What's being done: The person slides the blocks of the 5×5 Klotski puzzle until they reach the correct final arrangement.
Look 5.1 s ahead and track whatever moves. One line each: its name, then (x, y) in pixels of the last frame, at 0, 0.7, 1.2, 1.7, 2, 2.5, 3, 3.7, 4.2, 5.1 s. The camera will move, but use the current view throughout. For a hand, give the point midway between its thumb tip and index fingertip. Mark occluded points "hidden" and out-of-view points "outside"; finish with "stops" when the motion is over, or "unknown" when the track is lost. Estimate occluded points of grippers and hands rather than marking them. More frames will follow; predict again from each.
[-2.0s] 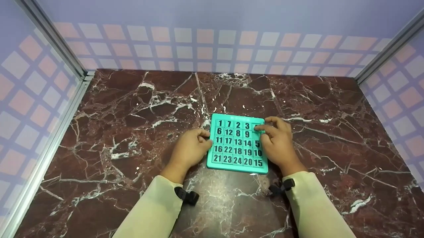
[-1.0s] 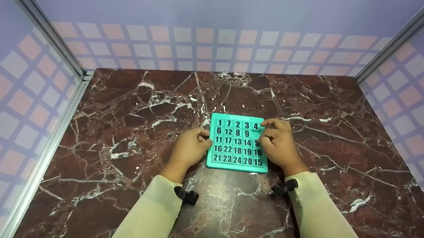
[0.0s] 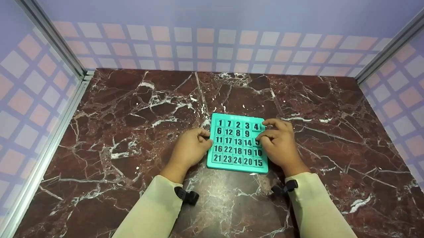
teal number 10 tile: (258, 153) (258, 153) (258, 153) (258, 153) (258, 153) (258, 153) (258, 150) (257, 144) stops
right hand: (259, 135) (258, 131) (258, 130) (256, 137) (257, 141) (259, 149) (259, 147) (259, 142) stops

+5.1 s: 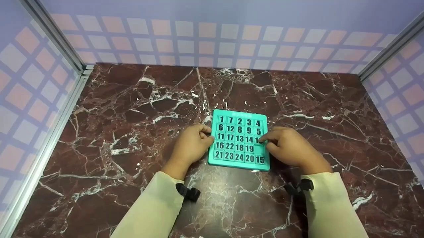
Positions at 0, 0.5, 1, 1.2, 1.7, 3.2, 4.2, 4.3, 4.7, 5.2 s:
teal number 15 tile: (260, 159) (260, 159) (260, 160) (260, 159) (260, 151) stops
teal number 20 tile: (250, 158) (250, 158) (250, 158) (250, 158) (250, 158) (250, 158) (260, 159) (260, 159) hidden hidden
right hand: (261, 140) (262, 148) (261, 155) (262, 155) (261, 149) (254, 156) (262, 156) (262, 156) (251, 157) (246, 156)

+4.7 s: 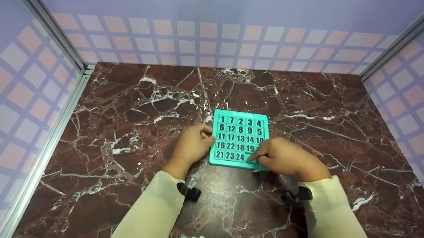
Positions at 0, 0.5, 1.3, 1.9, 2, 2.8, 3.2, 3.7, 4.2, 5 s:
teal number 24 tile: (240, 157) (242, 157) (251, 158) (250, 158) (250, 158) (250, 158) (250, 158) (250, 158) hidden hidden
teal number 23 tile: (230, 156) (230, 156) (230, 156) (230, 156) (230, 156) (235, 156) (241, 157) stops
teal number 22 tile: (231, 146) (231, 146) (231, 146) (231, 146) (231, 146) (231, 146) (231, 146) (231, 146) (231, 147) (230, 155)
right hand: (252, 157) (247, 156) (256, 156) (244, 156) (240, 156) (240, 156) (246, 156) (243, 153) (237, 144) (235, 154)

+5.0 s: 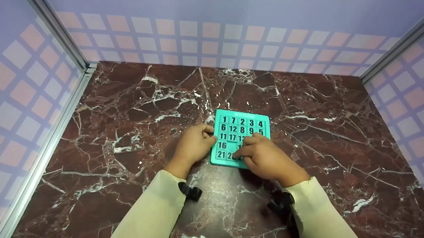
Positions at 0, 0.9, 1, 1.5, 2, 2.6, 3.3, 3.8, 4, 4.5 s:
teal number 17 tile: (233, 138) (232, 137) (232, 138) (232, 147) stops
right hand: (236, 154) (237, 139) (237, 140) (238, 145) (238, 146) (240, 138) (238, 132) (238, 131) (238, 132) (238, 135)

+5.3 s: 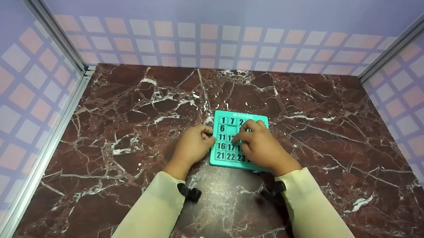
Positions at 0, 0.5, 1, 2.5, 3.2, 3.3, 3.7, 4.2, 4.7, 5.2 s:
teal number 7 tile: (233, 121) (233, 121) (233, 121) (232, 129) stops
right hand: (236, 139) (235, 133) (235, 129) (233, 130) (235, 128) (237, 127) (240, 126) (235, 127) (230, 128) (232, 126)

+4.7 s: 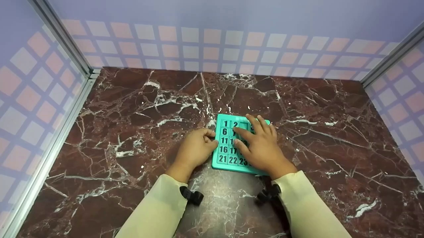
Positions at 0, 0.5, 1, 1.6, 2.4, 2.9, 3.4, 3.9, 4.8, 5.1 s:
teal number 3 tile: (252, 125) (252, 125) (252, 126) (253, 126) (251, 126) (245, 126) stops
right hand: (232, 131) (234, 129) (232, 130) (252, 127) (251, 127) (245, 128) (243, 129) (248, 127) (265, 126) (264, 126)

